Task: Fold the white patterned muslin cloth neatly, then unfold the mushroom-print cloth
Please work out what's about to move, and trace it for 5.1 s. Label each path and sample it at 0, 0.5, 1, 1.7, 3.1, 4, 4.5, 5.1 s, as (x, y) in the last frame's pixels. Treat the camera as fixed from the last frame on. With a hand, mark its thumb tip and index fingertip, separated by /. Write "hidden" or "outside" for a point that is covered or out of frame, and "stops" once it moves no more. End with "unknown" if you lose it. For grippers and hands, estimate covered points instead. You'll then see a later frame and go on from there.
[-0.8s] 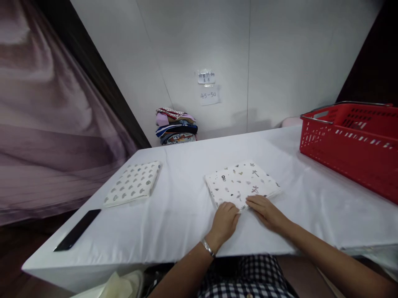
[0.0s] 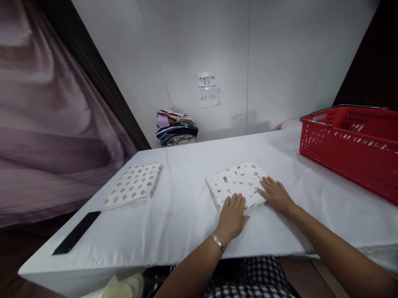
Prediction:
left hand: (248, 217)/(246, 199) (238, 214)/(241, 208) (218, 205)/(221, 205) (212, 186)/(210, 188) (221, 187)/(219, 179) (226, 198)/(227, 191) (226, 199)/(227, 191) (239, 209)/(237, 196)
right hand: (259, 190)/(258, 182) (267, 184)/(264, 179) (272, 205)/(268, 197) (237, 221)/(230, 206) (238, 219)/(231, 206) (279, 202)/(278, 197) (267, 198)/(270, 188) (264, 183)/(270, 177)

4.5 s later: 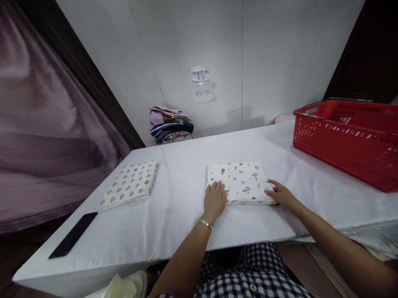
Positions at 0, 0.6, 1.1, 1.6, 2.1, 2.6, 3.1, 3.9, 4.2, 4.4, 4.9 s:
left hand: (225, 193)/(225, 186) (238, 202)/(235, 189) unknown
right hand: (264, 190)/(267, 180) (260, 176)/(266, 170) (258, 169)/(264, 165) (253, 180)/(252, 169) (255, 195)/(251, 187) (251, 205)/(245, 193) stops

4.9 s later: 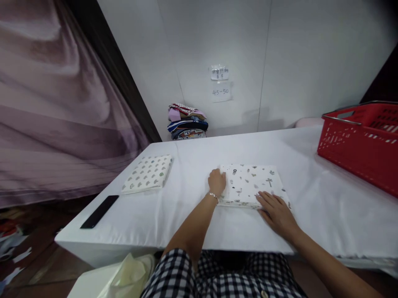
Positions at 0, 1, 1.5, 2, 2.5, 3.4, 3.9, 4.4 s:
left hand: (224, 173)/(221, 171) (236, 190)/(233, 181) (236, 190)/(233, 181) (237, 193)/(235, 183) (237, 193)/(235, 184) (223, 170)/(220, 170) (220, 165)/(220, 169) (219, 165)/(219, 168)
right hand: (261, 210)/(255, 196) (272, 212)/(268, 196) (275, 192)/(277, 180) (274, 189)/(270, 181) (251, 206)/(244, 193) (247, 208)/(240, 195) stops

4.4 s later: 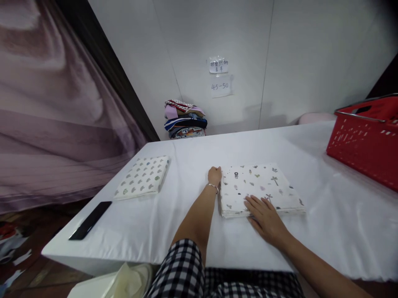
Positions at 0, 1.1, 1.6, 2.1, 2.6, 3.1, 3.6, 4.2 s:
white patterned muslin cloth: (258, 188) (258, 188) (258, 188) (255, 188) (256, 188) (257, 188) (258, 191) (260, 223)
left hand: (219, 167)/(220, 171) (225, 184)/(222, 189) (241, 204)/(237, 191) (239, 203)/(238, 192) (244, 218)/(242, 201) (242, 213)/(249, 196) (224, 204)/(231, 191) (208, 179)/(206, 160)
right hand: (252, 217)/(243, 202) (252, 217)/(244, 203) (252, 218)/(244, 205) (296, 216)/(290, 202) (289, 196)/(288, 191) (293, 188)/(289, 177) (305, 202)/(291, 183) (310, 185)/(305, 181)

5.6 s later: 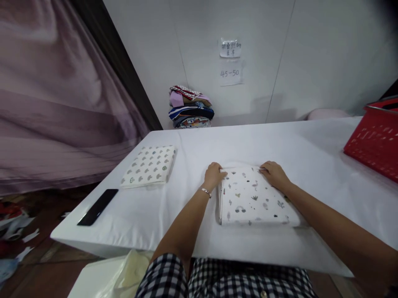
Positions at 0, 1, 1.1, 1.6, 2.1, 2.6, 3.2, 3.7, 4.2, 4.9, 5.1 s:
left hand: (225, 173)/(222, 171) (223, 165)/(221, 164) (227, 167)/(225, 162) (240, 180)/(230, 168) (240, 179)/(231, 168) (235, 177)/(228, 167) (229, 209)/(221, 209) (220, 201)/(217, 206) (225, 181)/(220, 184) (225, 175)/(219, 175) (221, 173)/(218, 174)
right hand: (261, 169)/(260, 169) (261, 169)/(258, 168) (261, 169)/(258, 168) (258, 171)/(254, 166) (270, 174)/(270, 166) (283, 191)/(284, 180) (293, 208)/(292, 196) (289, 213)/(289, 199) stops

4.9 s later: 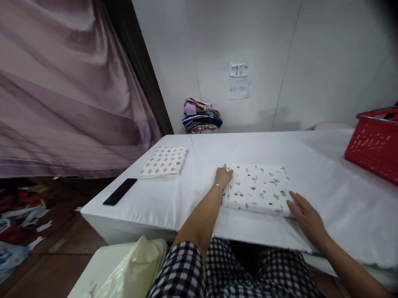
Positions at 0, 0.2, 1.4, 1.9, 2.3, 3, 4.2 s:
left hand: (232, 170)/(226, 171) (228, 169)/(225, 170) (231, 189)/(225, 192) (224, 184)/(222, 191) (244, 187)/(235, 176) (243, 187)/(234, 175) (247, 178)/(236, 169)

